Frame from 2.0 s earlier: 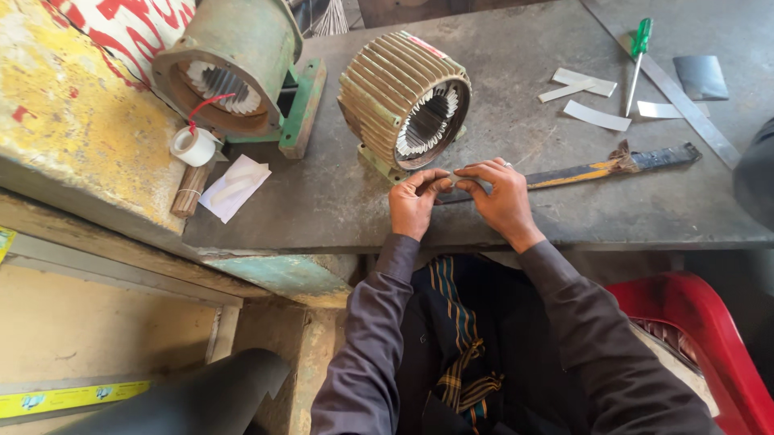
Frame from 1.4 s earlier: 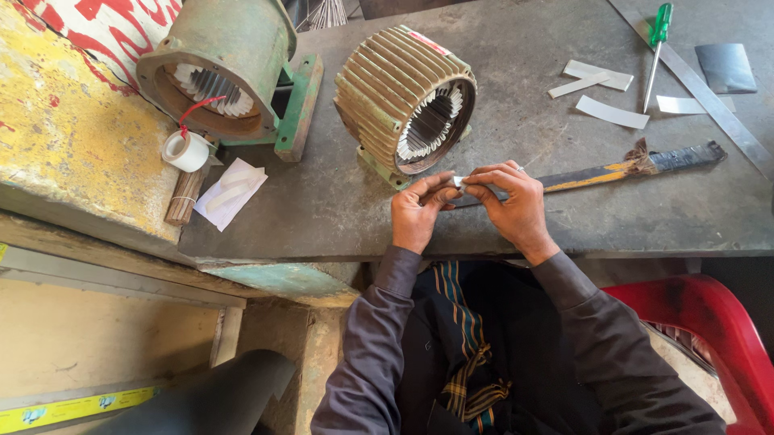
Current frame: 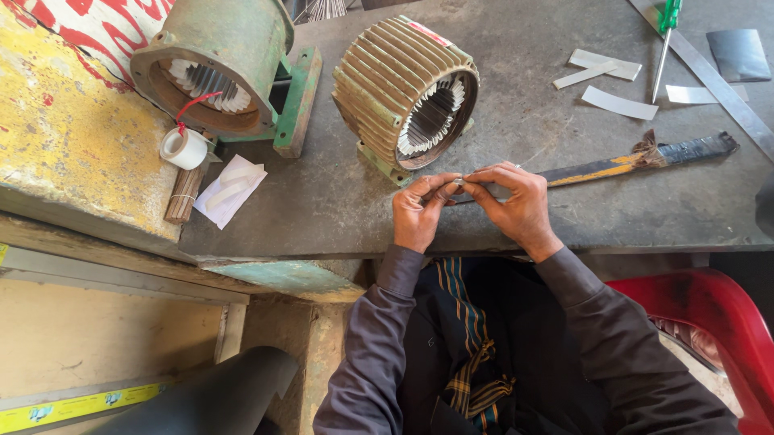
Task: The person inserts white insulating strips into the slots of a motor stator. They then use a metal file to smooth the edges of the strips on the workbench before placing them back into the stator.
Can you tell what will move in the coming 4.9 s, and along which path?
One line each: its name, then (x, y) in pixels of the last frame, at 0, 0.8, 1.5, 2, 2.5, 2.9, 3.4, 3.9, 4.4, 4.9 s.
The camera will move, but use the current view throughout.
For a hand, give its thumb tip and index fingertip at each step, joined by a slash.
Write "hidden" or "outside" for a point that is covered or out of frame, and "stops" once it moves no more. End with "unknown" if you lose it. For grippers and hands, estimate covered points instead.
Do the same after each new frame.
small white insulating strip: (460, 181) (459, 183) (468, 141) (447, 110) (451, 114) (470, 150) (468, 149) (459, 146) (468, 145) (466, 147)
left hand: (454, 186)/(456, 175) (454, 186)/(457, 174) (444, 173)/(447, 163) (452, 152)/(438, 125) (452, 151)/(439, 118) (463, 149)/(466, 132) (464, 157)/(464, 138) (461, 155)/(460, 138) stops
right hand: (467, 185)/(470, 176) (469, 186)/(471, 177) (472, 145)/(476, 139) (451, 117)/(453, 110) (459, 119)/(460, 115) (478, 142)/(473, 146) (477, 151)/(471, 145) (466, 155)/(467, 134) (471, 154)/(473, 131) (470, 152)/(473, 139)

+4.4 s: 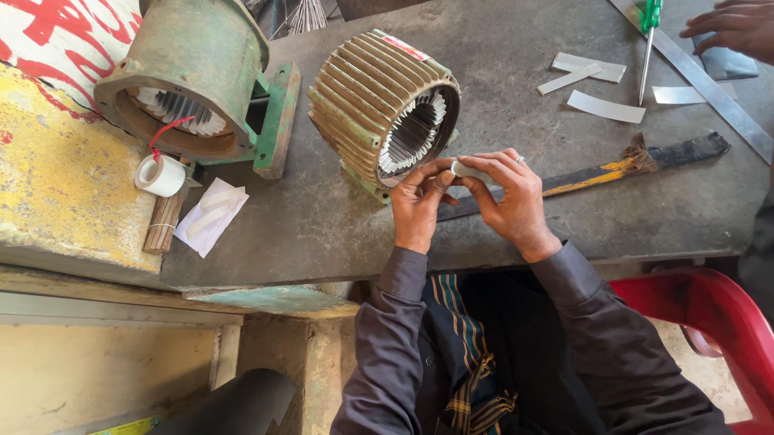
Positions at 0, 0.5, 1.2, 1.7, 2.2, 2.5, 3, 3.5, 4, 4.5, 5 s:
small white insulating strip: (461, 169) (459, 171) (459, 171) (457, 167) (440, 124) (437, 126) (440, 127) (442, 127) (445, 126) (448, 126) (442, 122)
left hand: (449, 175)/(450, 161) (451, 175)/(452, 164) (452, 174)/(456, 168) (451, 168)/(456, 162) (436, 161)/(439, 151) (434, 162)/(436, 152) (434, 162)/(437, 153) (438, 163)/(421, 138) (446, 160)/(428, 121) (452, 158)/(426, 116) (452, 153)/(423, 116)
right hand: (464, 180)/(465, 157) (463, 177)/(466, 165) (467, 176)/(468, 167) (462, 172)/(463, 164) (438, 123)/(439, 116) (439, 127)/(439, 120) (441, 128)/(441, 123) (440, 130)/(436, 125) (446, 133)/(447, 122) (451, 135)/(464, 114) (442, 121)/(447, 114)

